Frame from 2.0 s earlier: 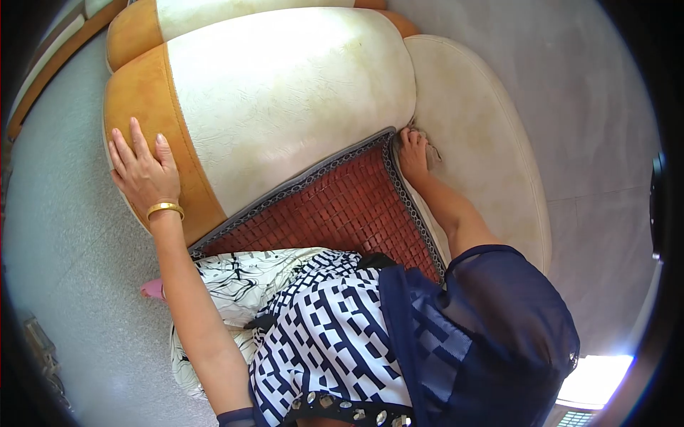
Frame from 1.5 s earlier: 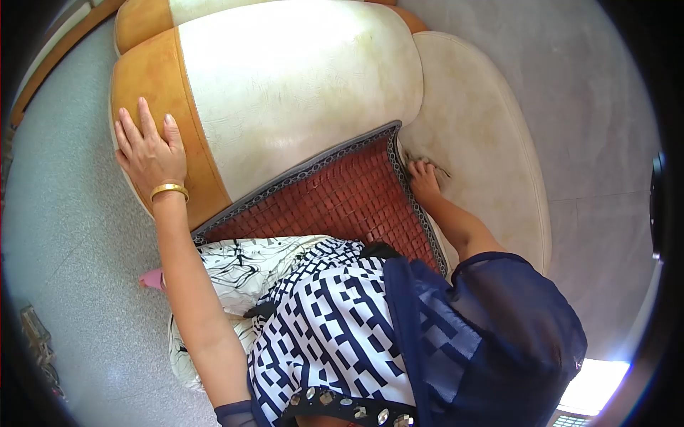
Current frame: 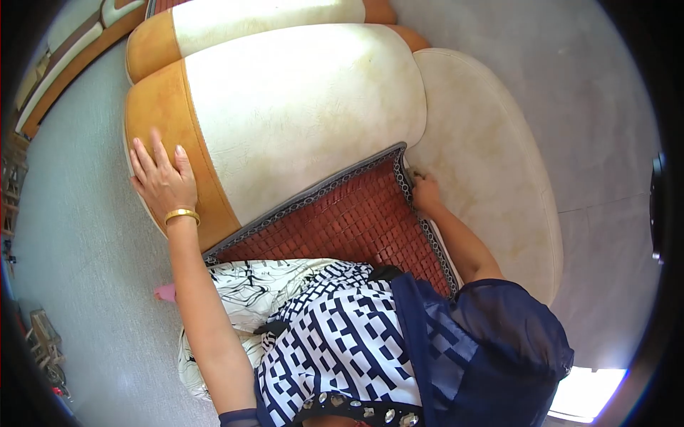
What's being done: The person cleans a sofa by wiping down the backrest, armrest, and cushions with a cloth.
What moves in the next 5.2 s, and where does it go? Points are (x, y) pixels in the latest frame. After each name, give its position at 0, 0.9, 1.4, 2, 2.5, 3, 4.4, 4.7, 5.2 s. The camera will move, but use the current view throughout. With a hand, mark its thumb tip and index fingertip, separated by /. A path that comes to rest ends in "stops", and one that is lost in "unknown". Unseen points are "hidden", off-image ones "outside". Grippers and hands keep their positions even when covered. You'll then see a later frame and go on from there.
gray-brown cleaning cloth: (416, 175) (289, 123) (369, 78) (289, 76) (322, 38) (379, 51) (205, 65) (248, 117) (191, 65)
right hand: (417, 185)/(416, 176) (276, 138)/(270, 118) (370, 90)/(368, 71) (273, 88)/(269, 66) (314, 44)/(319, 33) (368, 54)/(376, 44) (199, 77)/(200, 69) (251, 138)/(232, 120) (183, 72)/(185, 66)

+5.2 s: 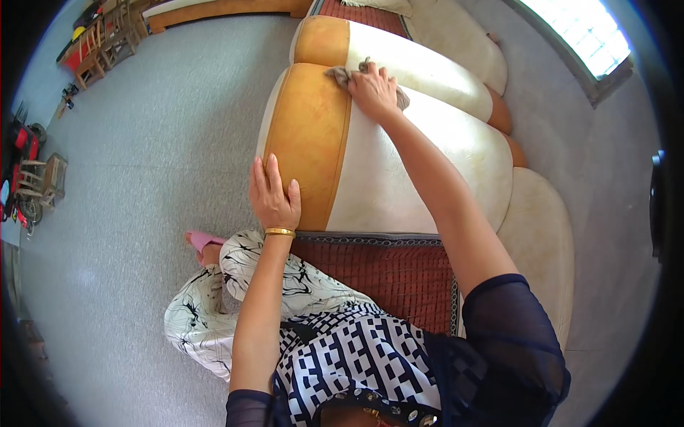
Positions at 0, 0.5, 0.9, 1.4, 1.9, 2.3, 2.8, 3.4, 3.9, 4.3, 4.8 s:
gray-brown cleaning cloth: (360, 82) (358, 107) (367, 178) (365, 93) (356, 218) (359, 122) (332, 162) (340, 100) (289, 128) (286, 135) (458, 115)
left hand: (291, 180)/(271, 155) (291, 181)/(270, 156) (292, 182)/(271, 157) (297, 218)/(255, 201) (304, 225)/(255, 202) (302, 226)/(255, 202) stops
right hand: (353, 84)/(355, 80) (350, 118)/(348, 106) (365, 194)/(357, 173) (356, 94)/(356, 91) (350, 231)/(336, 220) (353, 126)/(349, 112) (328, 175)/(316, 154) (335, 108)/(330, 93) (265, 152)/(260, 134) (268, 157)/(268, 142) (453, 114)/(459, 112)

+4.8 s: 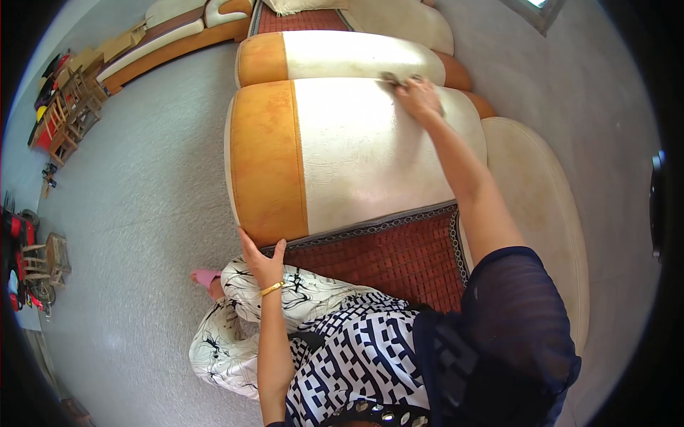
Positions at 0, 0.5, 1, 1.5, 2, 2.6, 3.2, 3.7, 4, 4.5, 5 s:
gray-brown cleaning cloth: (406, 88) (429, 129) (278, 207) (485, 147) (372, 172) (362, 199) (473, 145) (330, 227) (331, 229) (371, 214) (260, 235)
red-brown bamboo seat mat: (387, 262) (387, 262) (387, 262) (387, 262) (387, 262) (387, 262) (407, 270) (406, 277) (404, 276) (404, 275) (395, 275)
left hand: (283, 241)/(239, 228) (281, 241)/(238, 227) (286, 242)/(244, 226) (283, 239)/(238, 227) (283, 239)/(238, 226) (283, 241)/(240, 228) (334, 275)/(334, 268) (347, 276)/(346, 278) (337, 276)/(340, 277) stops
right hand: (400, 88)/(407, 84) (418, 135)/(427, 121) (278, 223)/(267, 209) (474, 152)/(482, 142) (364, 184)/(363, 164) (359, 210)/(346, 200) (468, 152)/(476, 145) (330, 244)/(312, 240) (336, 248)/(316, 243) (369, 240)/(357, 235) (266, 259)/(262, 253)

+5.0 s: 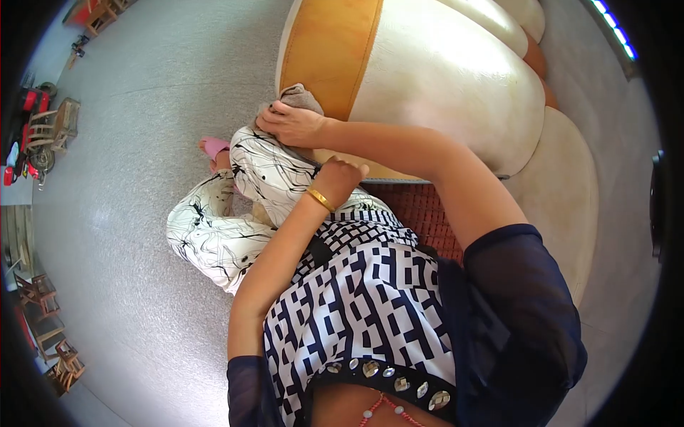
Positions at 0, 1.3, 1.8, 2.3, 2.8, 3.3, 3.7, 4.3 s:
gray-brown cleaning cloth: (293, 106) (576, 164) (600, 227) (595, 159) (574, 116) (573, 116) (560, 97) (549, 74)
red-brown bamboo seat mat: (408, 205) (434, 201) stops
left hand: (354, 176)/(356, 175) (366, 127)/(385, 108) (427, 75)/(442, 47) (433, 73)/(444, 45) (434, 72)/(444, 44) (429, 73)/(444, 43) stops
right hand: (290, 132)/(288, 125) (572, 173)/(574, 165) (606, 233)/(607, 235) (601, 154)/(602, 157) (579, 113)/(578, 116) (559, 101)/(560, 104) (560, 86)/(557, 91) (532, 58)/(531, 58)

